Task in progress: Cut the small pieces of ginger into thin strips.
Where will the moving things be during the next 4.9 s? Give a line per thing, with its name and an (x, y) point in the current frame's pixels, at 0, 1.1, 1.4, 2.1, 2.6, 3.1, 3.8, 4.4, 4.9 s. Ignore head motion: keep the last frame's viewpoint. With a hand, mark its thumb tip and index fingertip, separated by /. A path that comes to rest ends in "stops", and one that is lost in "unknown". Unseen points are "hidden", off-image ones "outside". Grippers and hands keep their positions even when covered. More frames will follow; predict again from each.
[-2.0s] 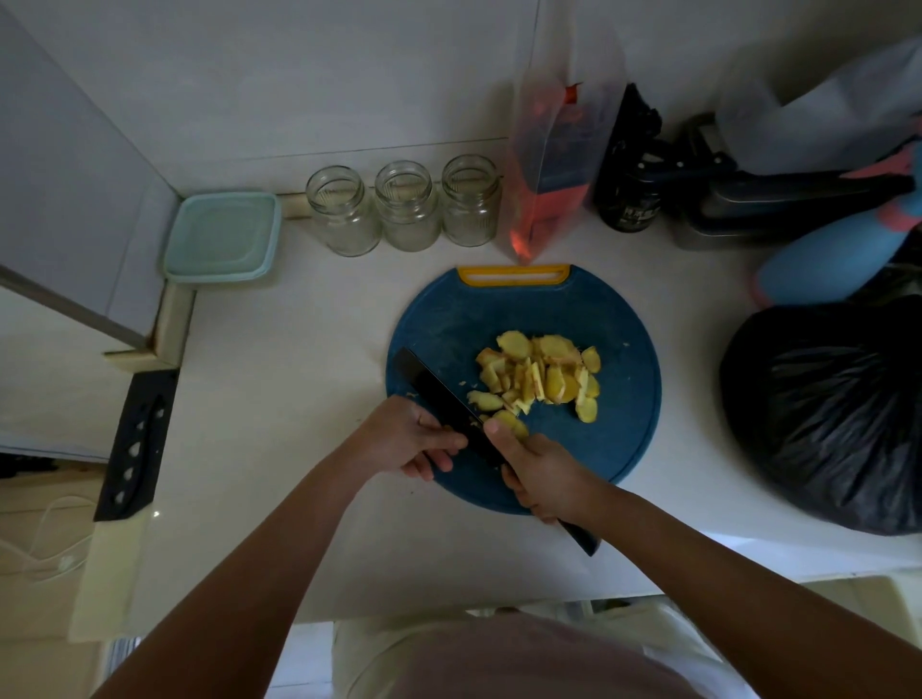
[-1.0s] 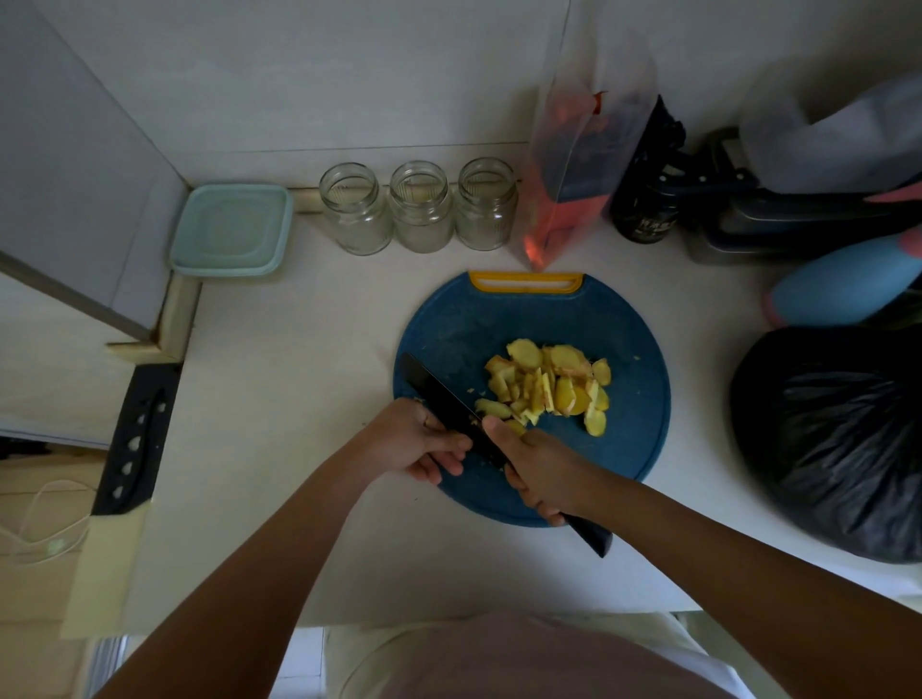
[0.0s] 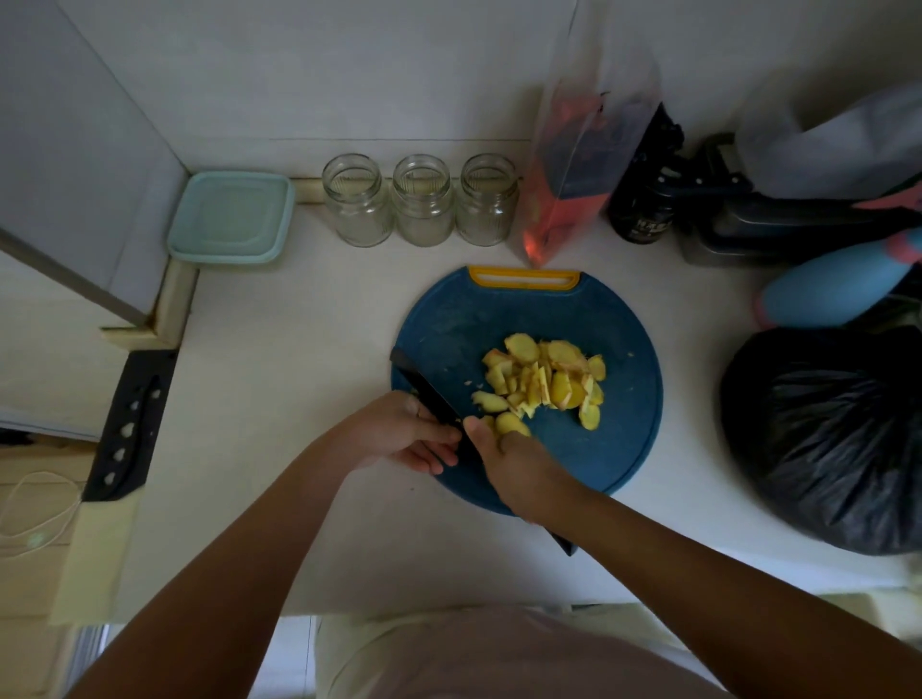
black kitchen knife: (477, 450) (583, 395) (604, 410) (594, 415) (597, 415) (588, 413) (588, 416) (590, 419) (589, 425)
left hand: (463, 434)/(458, 445) (488, 427)/(482, 381) (496, 450)/(482, 406) (511, 459)/(492, 418) (506, 462)/(498, 440) (500, 451)/(480, 424) (483, 389)/(477, 391) (531, 423)/(509, 416) (506, 426)/(495, 417)
right hand: (470, 417)/(488, 462) (576, 403)/(623, 437) (589, 415)/(633, 454) (586, 430)/(613, 479) (590, 428)/(614, 476) (581, 430)/(599, 472) (578, 430)/(599, 475) (583, 434)/(600, 476) (584, 439)/(599, 478)

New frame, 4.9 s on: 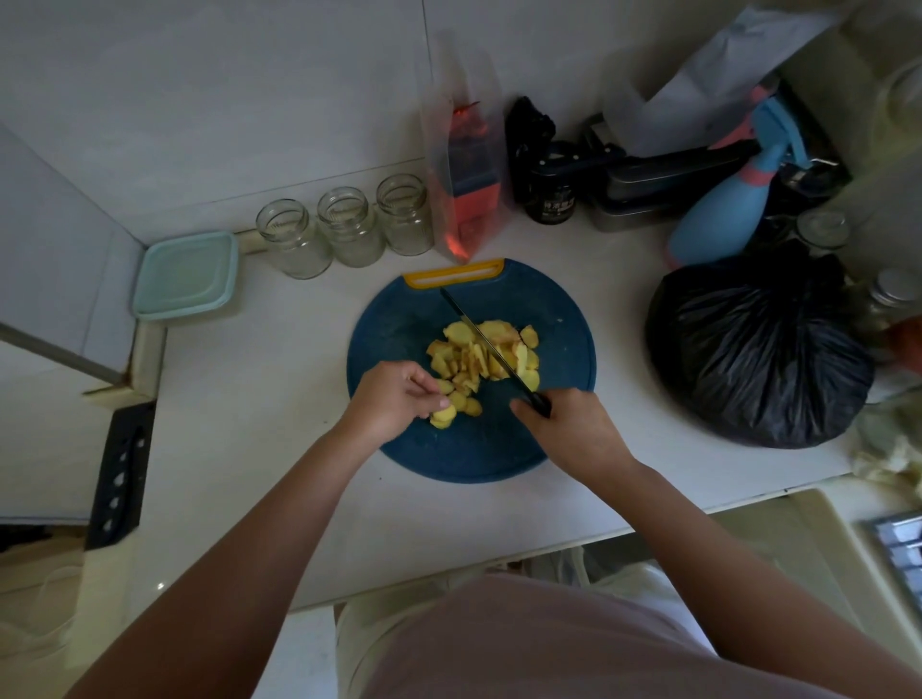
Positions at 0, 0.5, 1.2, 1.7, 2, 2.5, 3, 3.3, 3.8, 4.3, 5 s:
black kitchen knife: (519, 383) (519, 385) (462, 451) (488, 425) (489, 417) (458, 431) (453, 434) (452, 435) (451, 437) (443, 426) (446, 429)
small stack of ginger slices: (442, 415) (441, 418) (339, 383) (396, 396) (412, 410) stops
left hand: (450, 402)/(437, 396) (447, 425)/(440, 396) (344, 391)/(334, 384) (396, 404)/(386, 397) (419, 426)/(404, 415) (418, 414)/(412, 401) (414, 418)/(408, 405) stops
right hand: (515, 396)/(538, 429) (516, 399)/(540, 432) (447, 418)/(486, 471) (475, 393)/(506, 446) (472, 388)/(502, 444) (440, 415)/(477, 459) (439, 420)/(481, 469) (436, 425)/(479, 474) (436, 427)/(476, 475) (428, 416)/(453, 459) (433, 421)/(458, 448)

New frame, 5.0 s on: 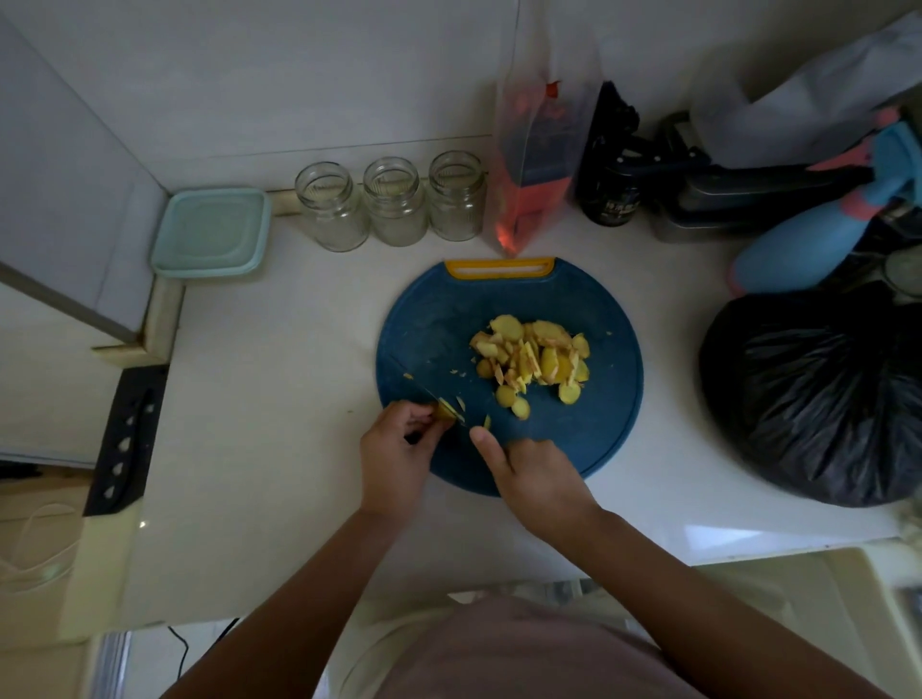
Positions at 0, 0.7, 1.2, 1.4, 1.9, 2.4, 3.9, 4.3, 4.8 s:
right hand: (473, 432)/(500, 468) (466, 423)/(476, 461) (485, 427)/(493, 416) (475, 421)/(505, 470) (476, 417)/(519, 467) (467, 417)/(496, 466) (475, 418)/(515, 474) (472, 417)/(508, 473) (470, 411)/(503, 467)

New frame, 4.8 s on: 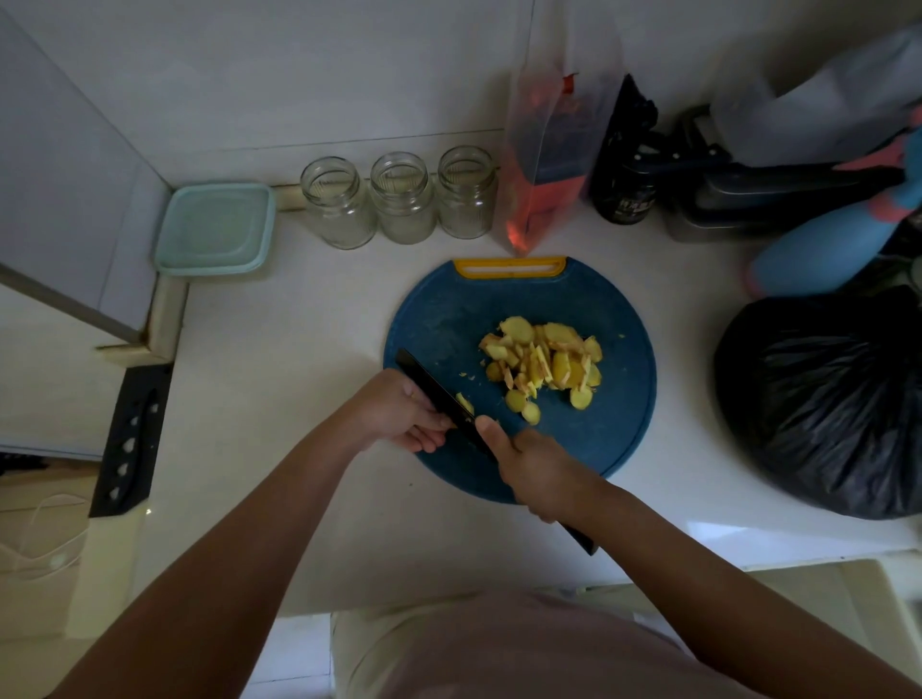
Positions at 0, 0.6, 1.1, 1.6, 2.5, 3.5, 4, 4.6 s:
black kitchen knife: (490, 448) (491, 448) (549, 419) (571, 428) (570, 434) (666, 375) (673, 375) (677, 385)
small stack of ginger slices: (458, 411) (461, 415) (464, 418) (443, 401) (432, 375) stops
stack of large ginger slices: (516, 329) (516, 329) (516, 329) (516, 329) (516, 329) (517, 330) (556, 314) (560, 335)
left hand: (451, 426)/(446, 427) (454, 423)/(442, 428) (437, 404)/(442, 393) (464, 402)/(442, 386) (539, 457)/(543, 410) (521, 337)/(531, 311) (557, 319)/(558, 302) (553, 351)/(571, 332)
right hand: (479, 416)/(513, 474) (484, 417)/(507, 470) (545, 383)/(567, 451) (571, 397)/(582, 470) (541, 432)/(570, 426) (643, 378)/(683, 428) (647, 374)/(679, 421) (654, 381)/(679, 429)

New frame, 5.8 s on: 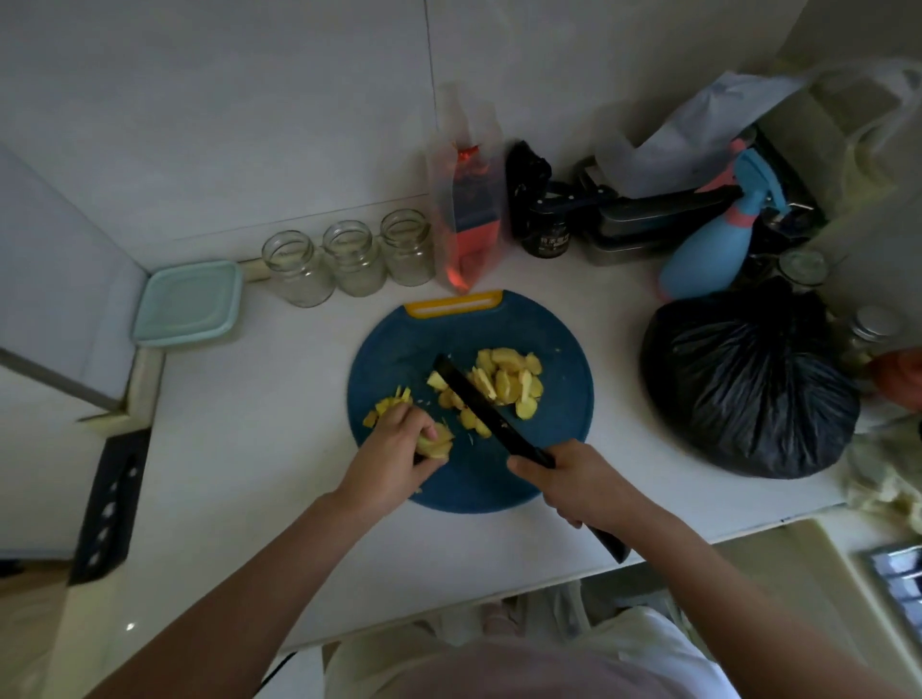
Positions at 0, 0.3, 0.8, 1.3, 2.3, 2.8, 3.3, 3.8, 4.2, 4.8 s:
black kitchen knife: (521, 448) (506, 475) (505, 480) (499, 474) (484, 488) (485, 478) (481, 473) (483, 486) (478, 484) (471, 488)
left hand: (444, 462)/(428, 441) (443, 473)/(426, 429) (438, 455)/(432, 421) (439, 469)/(434, 436) (444, 461)/(435, 462) (442, 460)/(436, 457) (442, 460)/(436, 456) (441, 462)/(440, 461) (440, 459)/(437, 464) (437, 461)/(434, 469)
right hand: (509, 456)/(533, 487) (497, 483)/(516, 503) (495, 485)/(518, 510) (487, 465)/(520, 522) (476, 480)/(508, 534) (481, 461)/(503, 518) (477, 458)/(496, 517) (478, 480)/(507, 539) (475, 478)/(500, 538) (466, 482)/(484, 535)

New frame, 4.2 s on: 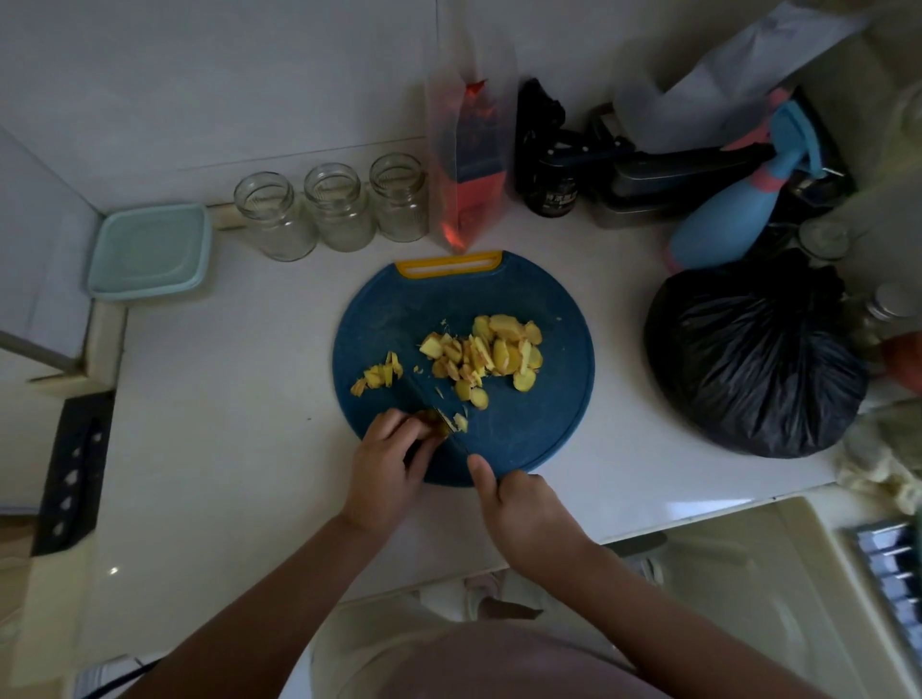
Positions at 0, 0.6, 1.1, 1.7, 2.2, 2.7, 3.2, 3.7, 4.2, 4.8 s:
right hand: (471, 454)/(495, 514) (462, 456)/(478, 509) (464, 452)/(484, 509) (466, 421)/(483, 488) (467, 456)/(491, 517) (455, 453)/(476, 512) (468, 427)/(484, 494) (464, 455)/(485, 521) (453, 455)/(472, 516) (463, 432)/(480, 491)

